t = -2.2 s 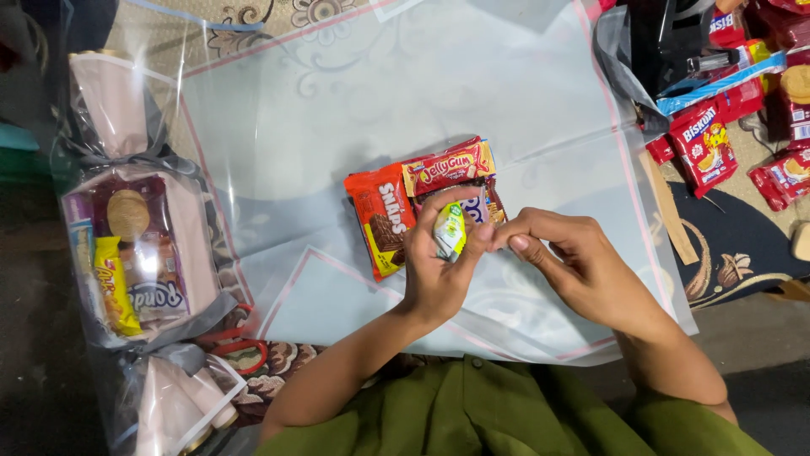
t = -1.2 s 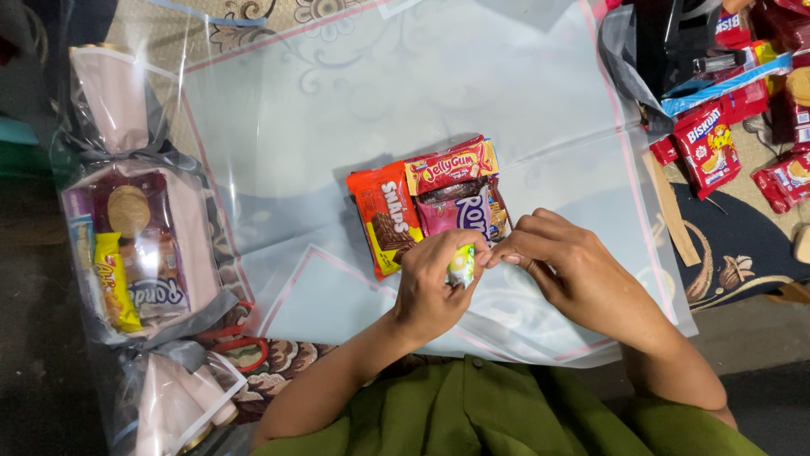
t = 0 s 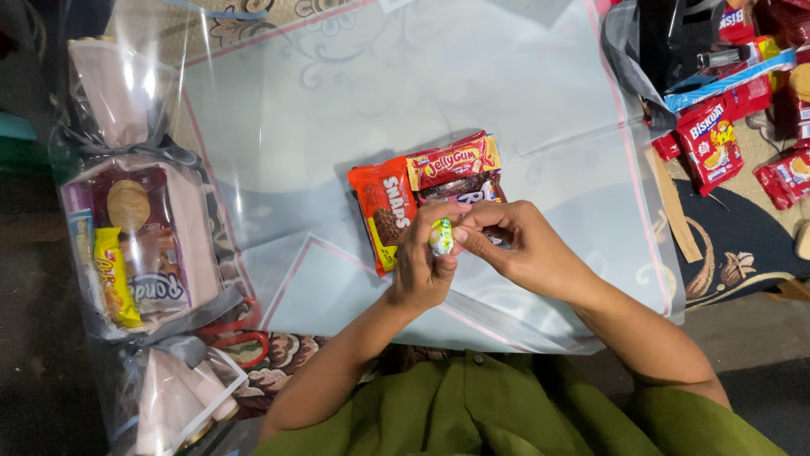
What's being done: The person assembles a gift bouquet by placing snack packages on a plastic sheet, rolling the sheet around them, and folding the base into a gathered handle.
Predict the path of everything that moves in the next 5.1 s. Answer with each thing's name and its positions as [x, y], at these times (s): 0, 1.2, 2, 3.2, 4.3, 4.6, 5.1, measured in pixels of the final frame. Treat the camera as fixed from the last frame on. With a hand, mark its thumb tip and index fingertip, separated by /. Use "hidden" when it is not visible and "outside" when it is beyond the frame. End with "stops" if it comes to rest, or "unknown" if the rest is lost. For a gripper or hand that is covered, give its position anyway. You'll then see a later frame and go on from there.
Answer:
small green-yellow snack packet: [442, 237] [429, 257] [426, 250] [423, 243] [530, 187] [510, 210] [503, 210]
left hand: [448, 265]/[465, 203] [417, 273]/[428, 240] [412, 261]/[426, 235] [386, 223]/[419, 211] [473, 230]/[467, 181] [488, 241]/[489, 197] [488, 241]/[488, 195]
right hand: [449, 234]/[455, 255] [463, 250]/[462, 212] [449, 247]/[458, 235] [452, 271]/[444, 259] [534, 210]/[555, 160] [519, 224]/[525, 180] [511, 220]/[511, 183]

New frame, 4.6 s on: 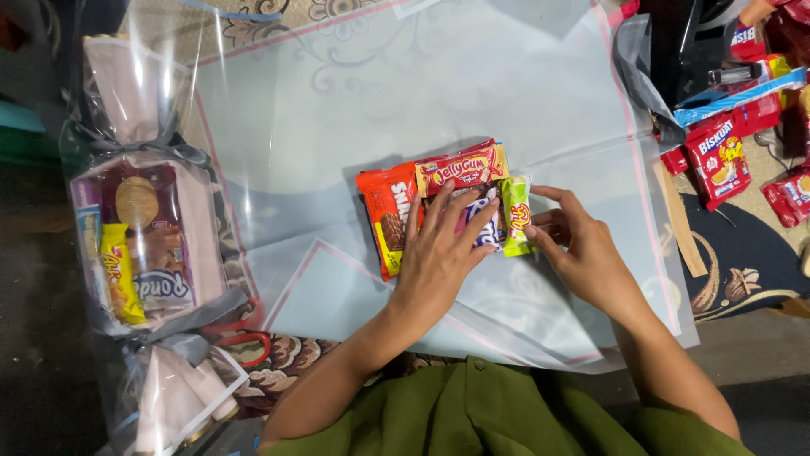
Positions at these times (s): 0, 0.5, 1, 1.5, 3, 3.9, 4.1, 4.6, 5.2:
left hand: [494, 247]/[496, 203] [493, 247]/[495, 201] [492, 241]/[507, 198] [501, 251]/[511, 203] [504, 245]/[507, 199] [506, 247]/[515, 203] [508, 248]/[516, 202] [504, 244]/[510, 201] [502, 254]/[509, 207]
right hand: [525, 231]/[532, 188] [516, 227]/[518, 190] [509, 231]/[514, 184] [503, 229]/[510, 190] [741, 27]/[733, 37] [729, 103]/[717, 111] [718, 110]/[713, 114] [644, 173]/[640, 168] [523, 215]/[529, 223]

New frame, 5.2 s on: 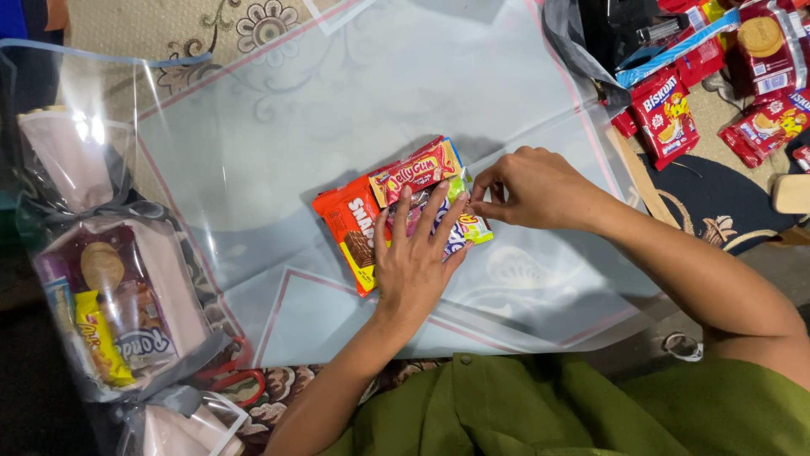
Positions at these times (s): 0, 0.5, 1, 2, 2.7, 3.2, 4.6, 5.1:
right hand: [475, 206]/[484, 214] [474, 203]/[495, 205] [478, 205]/[496, 206] [499, 198]/[494, 203] [488, 218]/[486, 208] [493, 225]/[479, 207] [470, 226]/[465, 211] outside

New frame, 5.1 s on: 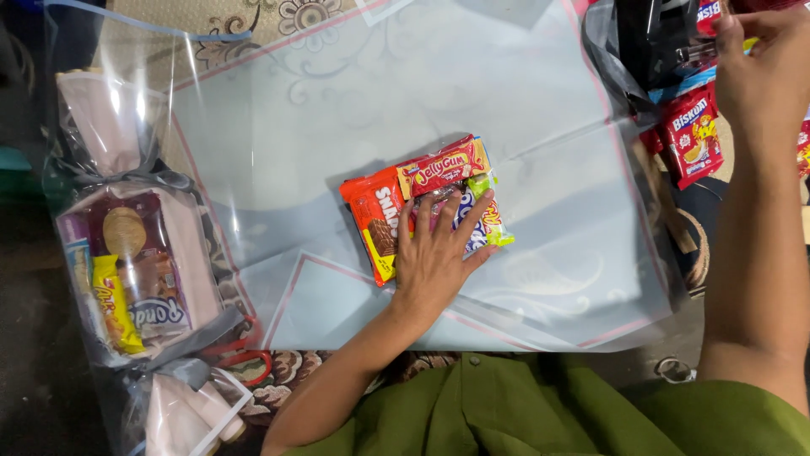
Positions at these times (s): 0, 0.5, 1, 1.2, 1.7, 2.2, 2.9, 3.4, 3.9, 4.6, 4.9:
small green-yellow snack packet: [490, 213] [492, 214] [493, 214] [492, 213] [490, 217] [488, 217] [487, 214] [443, 154] stops
pale blue plastic wrapping sheet with pink border: [421, 168] [421, 168] [421, 168] [421, 168] [421, 168] [421, 168] [421, 168] [407, 162] [388, 123] [388, 154] [390, 151]
left hand: [497, 245]/[487, 192] [481, 233]/[490, 192] [486, 234]/[491, 190] [484, 229]/[489, 186] [481, 232]/[477, 201] [481, 234]/[471, 205] [481, 239]/[458, 183] [339, 204]/[324, 184] [306, 171]/[275, 132] [389, 339]/[389, 339] [351, 339]/[350, 341]
right hand: [725, 14]/[729, 23] [726, 37]/[724, 57] [705, 66]/[698, 73] [660, 99]/[661, 104] [479, 214]/[479, 208] [474, 221]/[470, 211] [464, 217]/[468, 209] [488, 149]/[478, 113] [463, 97]/[459, 58] [425, 332]/[423, 314] [454, 313]/[470, 310]

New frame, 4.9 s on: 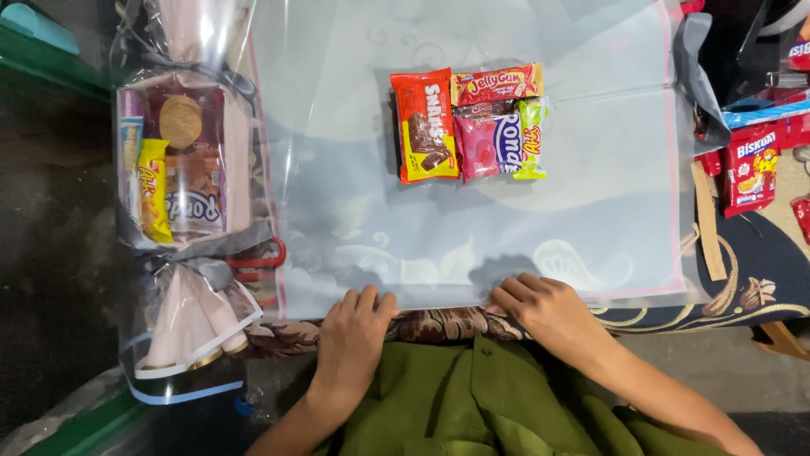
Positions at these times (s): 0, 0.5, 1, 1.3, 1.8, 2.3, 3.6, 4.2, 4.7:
left hand: [382, 307]/[382, 308] [402, 304]/[370, 296] [431, 318]/[419, 306] [416, 278]/[401, 289] [419, 275]/[416, 268] [415, 271]/[403, 271] [420, 237]/[405, 228] [385, 252]/[352, 246] [426, 263]/[419, 241]
right hand: [493, 304]/[510, 305] [492, 290]/[506, 282] [494, 304]/[502, 295] [504, 279]/[507, 274] [493, 270]/[502, 263] [508, 257]/[523, 259] [506, 226]/[513, 219] [516, 247]/[518, 228] [513, 239]/[521, 231]

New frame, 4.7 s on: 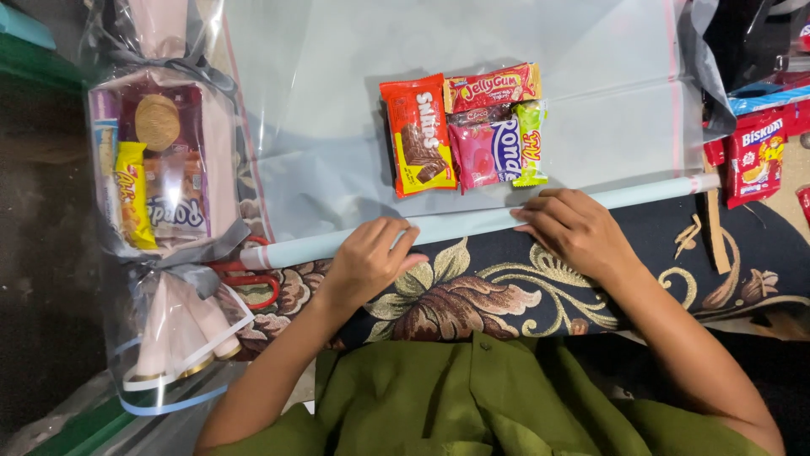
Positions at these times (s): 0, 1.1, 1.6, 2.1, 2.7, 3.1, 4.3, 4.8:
left hand: [424, 254]/[417, 232] [401, 240]/[409, 232] [430, 256]/[424, 239] [418, 224]/[401, 221] [385, 242]/[382, 226] [377, 230]/[367, 235] [443, 246]/[447, 227] [447, 230]/[475, 217]
right hand: [512, 228]/[521, 220] [520, 225]/[520, 221] [513, 226]/[514, 220] [517, 213]/[521, 213] [527, 216]/[528, 211] [526, 218]/[531, 211] [514, 215]/[522, 214] [508, 216]/[518, 214]

